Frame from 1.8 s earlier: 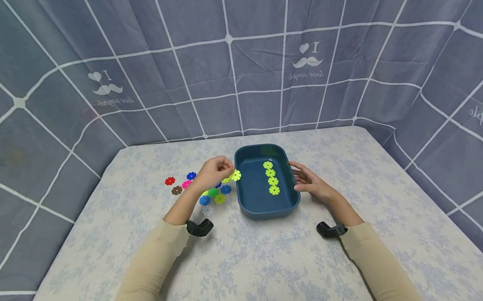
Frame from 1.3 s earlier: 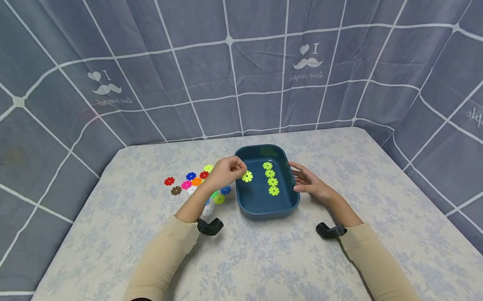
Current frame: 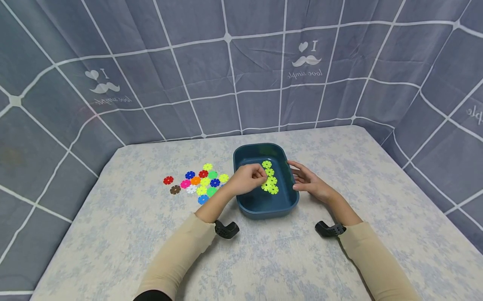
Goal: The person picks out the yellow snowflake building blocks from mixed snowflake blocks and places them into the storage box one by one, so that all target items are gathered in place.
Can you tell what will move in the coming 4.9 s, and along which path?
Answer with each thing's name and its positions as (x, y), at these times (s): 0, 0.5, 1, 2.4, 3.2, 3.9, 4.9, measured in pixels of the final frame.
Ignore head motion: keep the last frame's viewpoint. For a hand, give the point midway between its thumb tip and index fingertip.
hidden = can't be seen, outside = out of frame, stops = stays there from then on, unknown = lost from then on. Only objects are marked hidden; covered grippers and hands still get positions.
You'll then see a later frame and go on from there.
yellow snowflake block: (266, 186) (272, 192) (275, 197) (276, 201) stops
left hand: (264, 180) (271, 186) (274, 192) (273, 200) (275, 191) (262, 179) (231, 166)

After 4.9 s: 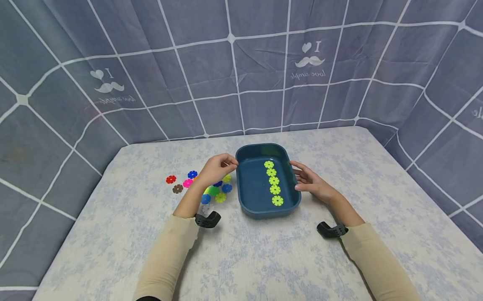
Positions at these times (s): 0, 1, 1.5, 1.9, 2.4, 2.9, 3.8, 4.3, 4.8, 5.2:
yellow snowflake block: (210, 166) (210, 166) (210, 166) (210, 166) (209, 165) (210, 164) (211, 162) (217, 158) (226, 152) (232, 148)
left hand: (233, 166) (204, 163) (206, 166) (207, 167) (207, 166) (207, 164) (207, 159) (213, 155) (222, 150) (228, 146)

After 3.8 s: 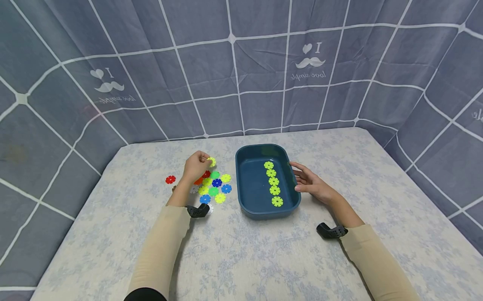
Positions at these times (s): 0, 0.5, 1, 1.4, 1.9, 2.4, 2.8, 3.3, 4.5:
yellow snowflake block: (211, 162) (217, 158) (226, 152) (232, 149) (244, 142) (254, 142) (259, 150) (263, 156) (260, 165)
left hand: (207, 160) (213, 156) (222, 150) (228, 146) (240, 139) (251, 140) (257, 147) (261, 153) (259, 162)

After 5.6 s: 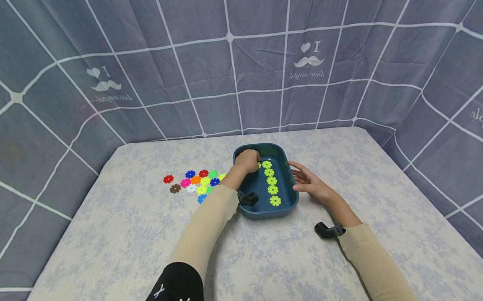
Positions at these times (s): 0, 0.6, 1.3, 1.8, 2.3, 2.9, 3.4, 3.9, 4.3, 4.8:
left hand: (257, 161) (257, 156) (247, 151) (233, 154) (214, 161) (199, 178) (200, 181) (200, 181) (198, 179) (199, 177)

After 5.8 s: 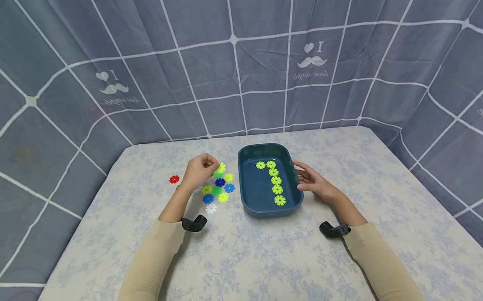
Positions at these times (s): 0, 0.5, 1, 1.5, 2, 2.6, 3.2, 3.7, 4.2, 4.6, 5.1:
yellow snowflake block: (220, 168) (236, 161) (246, 160) (252, 162) (258, 163) (262, 168) (261, 173) stops
left hand: (215, 165) (230, 158) (241, 158) (247, 159) (254, 160) (260, 165) (261, 169) (261, 174) (263, 174) (263, 174) (264, 171)

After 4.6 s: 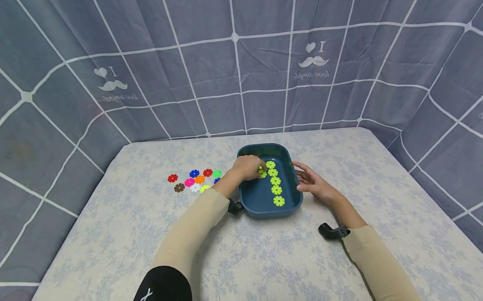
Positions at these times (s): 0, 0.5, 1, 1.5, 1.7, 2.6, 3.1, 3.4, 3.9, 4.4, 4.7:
left hand: (262, 174) (264, 171) (257, 161) (246, 162) (242, 165) (219, 178) (206, 183) (202, 186) stops

